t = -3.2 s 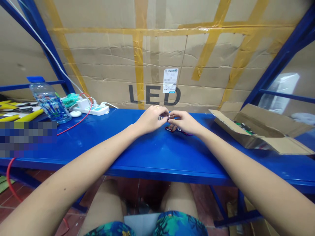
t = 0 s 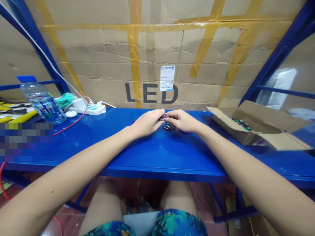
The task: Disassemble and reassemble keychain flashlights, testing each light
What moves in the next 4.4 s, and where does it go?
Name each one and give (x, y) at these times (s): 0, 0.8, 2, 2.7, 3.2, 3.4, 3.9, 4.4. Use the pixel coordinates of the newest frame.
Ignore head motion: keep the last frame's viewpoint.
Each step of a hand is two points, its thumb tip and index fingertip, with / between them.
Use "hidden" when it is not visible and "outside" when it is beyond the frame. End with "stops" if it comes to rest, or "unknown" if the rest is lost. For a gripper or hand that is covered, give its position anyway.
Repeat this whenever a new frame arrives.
red keychain flashlight: (161, 119) (163, 116) (164, 115) (164, 117) (163, 111) (158, 110) (158, 115) (160, 116)
red flashlight's silver end cap: (164, 119) (165, 116) (166, 116) (166, 117) (166, 111) (165, 113) stops
small carabiner clip: hidden hidden hidden hidden hidden (167, 126) (165, 121) (166, 114)
left hand: (164, 120)/(163, 121) (164, 117)/(162, 121) (164, 117)/(163, 120) (164, 119)/(163, 120) (161, 113)/(163, 112) (157, 111)/(161, 109) (159, 118)/(161, 119) (158, 118)/(159, 120)
right hand: (165, 120)/(170, 125) (167, 117)/(169, 122) (166, 118)/(170, 123) (165, 118)/(171, 121) (166, 113)/(170, 119) (166, 125)/(169, 127) (163, 121)/(165, 124) (165, 114)/(168, 116)

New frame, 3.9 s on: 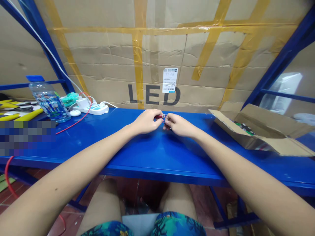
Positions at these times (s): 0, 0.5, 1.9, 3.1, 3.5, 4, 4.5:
small carabiner clip: (167, 122) (167, 116) (169, 114) (171, 115) (168, 120) hidden hidden
left hand: (161, 119)/(162, 120) (159, 119)/(161, 121) (162, 115)/(163, 115) (160, 113)/(164, 112) (164, 116)/(164, 107) (156, 95)/(163, 99) (150, 93)/(164, 103)
right hand: (165, 122)/(166, 125) (166, 115)/(169, 117) (170, 112)/(171, 116) (173, 111)/(168, 114) (166, 114)/(165, 120) (168, 114)/(170, 120) (167, 118)/(168, 122)

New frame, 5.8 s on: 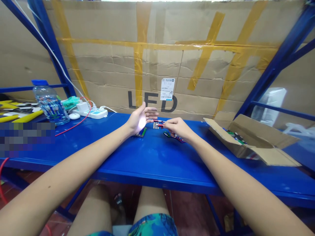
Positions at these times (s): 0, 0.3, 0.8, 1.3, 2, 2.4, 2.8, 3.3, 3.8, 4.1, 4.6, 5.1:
red keychain flashlight: (160, 125) (160, 125) (160, 124) (160, 123) (163, 121) (168, 117) (164, 118) (157, 119) (157, 119) (157, 119) (157, 119) (159, 121)
left hand: (145, 101)/(158, 110) (145, 101)/(157, 112) (143, 100)/(156, 110) (140, 99)/(157, 110) (139, 100)/(155, 111) (135, 98)/(152, 109) (137, 101)/(143, 111) (152, 117)/(155, 116) (154, 121)/(157, 120) (153, 121)/(157, 120) (154, 120)/(157, 120) (145, 126)/(146, 127)
right hand: (165, 126)/(169, 131) (165, 125)/(167, 130) (165, 124)/(164, 128) (166, 123)/(166, 127) (166, 122)/(166, 126) (170, 118)/(168, 121) (165, 118)/(164, 118) (161, 119)/(158, 118) (159, 120)/(157, 119) (160, 120)/(158, 119) (161, 120)/(158, 119) (161, 131)/(149, 130)

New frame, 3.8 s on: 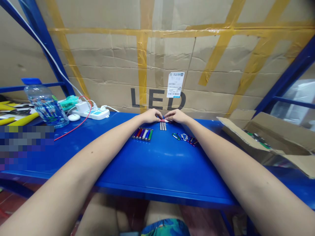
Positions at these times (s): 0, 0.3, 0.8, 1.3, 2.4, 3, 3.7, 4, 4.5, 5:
green keychain flashlight: (151, 134) (151, 134) (151, 134) (151, 134) (169, 134) (183, 120) (181, 122) (181, 122) (172, 126) (170, 131)
green flashlight's silver end cap: hidden hidden hidden hidden (156, 137) (160, 142) stops
silver button battery: hidden hidden hidden hidden hidden hidden (161, 129) (160, 133) (160, 139) (160, 139)
silver button battery: hidden hidden hidden hidden hidden hidden hidden hidden (159, 130) (164, 124)
left hand: (160, 121)/(163, 120) (159, 121)/(163, 120) (160, 120)/(163, 119) (151, 127)/(152, 128) (157, 135)/(156, 135) (159, 126)/(162, 127) (157, 129)/(161, 131) (155, 130)/(160, 133) (157, 131)/(159, 134) (164, 125)/(165, 125)
right hand: (166, 120)/(164, 119) (167, 120)/(164, 119) (168, 119)/(164, 118) (170, 134)/(156, 132) (169, 139)/(166, 137) (182, 126)/(178, 122) (181, 127)/(178, 123) (180, 127)/(177, 123) (171, 131)/(172, 131) (172, 138)/(169, 136)

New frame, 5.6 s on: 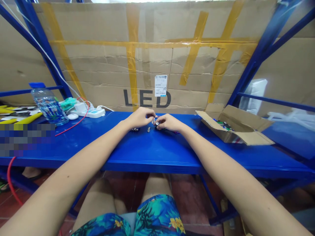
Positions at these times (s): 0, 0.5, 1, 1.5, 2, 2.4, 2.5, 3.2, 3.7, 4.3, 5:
green keychain flashlight: (157, 123) (157, 124) (157, 124) (157, 124) (157, 124) (157, 123) (157, 123) (158, 123) (157, 123) (158, 123) (148, 112)
silver button battery: (149, 128) (149, 128) (151, 122) (156, 121) (157, 121) hidden hidden hidden hidden hidden hidden
silver button battery: hidden hidden hidden hidden hidden (149, 129) (149, 129) (149, 128) (156, 119) (157, 121) hidden
left hand: (152, 118)/(155, 119) (148, 127)/(150, 130) (148, 123)/(149, 124) (157, 122)/(158, 123) (152, 121)/(158, 123) (151, 120)/(157, 121) (149, 123)/(154, 125) (148, 129)/(149, 131) (155, 119)/(157, 120) (155, 122)/(158, 122) (148, 108)/(148, 107)
right hand: (159, 128)/(155, 126) (158, 129)/(154, 127) (159, 128)/(155, 126) (159, 127)/(157, 126) (159, 128)/(155, 125) (159, 127)/(157, 126) (159, 128)/(157, 126) (159, 128)/(157, 126) (159, 127)/(157, 125) (159, 127)/(157, 126) (148, 131)/(148, 132)

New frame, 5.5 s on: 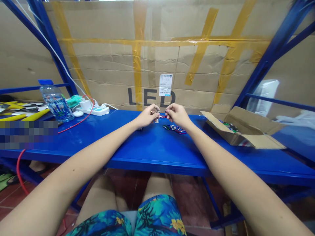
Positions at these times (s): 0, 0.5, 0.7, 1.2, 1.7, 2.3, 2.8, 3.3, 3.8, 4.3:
green keychain flashlight: (156, 111) (158, 116) (159, 116) (160, 117) (159, 116) (161, 116) (161, 115) (160, 115) (162, 114) (163, 114)
left hand: (160, 114)/(159, 112) (161, 117)/(159, 117) (162, 116)/(161, 117) (160, 118)/(161, 117) (161, 118)/(160, 119) (161, 118)/(161, 118) (161, 114)/(162, 117) (160, 116)/(161, 116) (161, 117)/(160, 119) (162, 113)/(162, 116)
right hand: (166, 110)/(166, 111) (164, 115)/(164, 116) (163, 115)/(164, 115) (160, 116)/(164, 118) (160, 116)/(163, 118) (162, 116)/(165, 117) (163, 115)/(166, 116) (163, 115)/(165, 116) (162, 115)/(165, 117) (161, 113)/(166, 115)

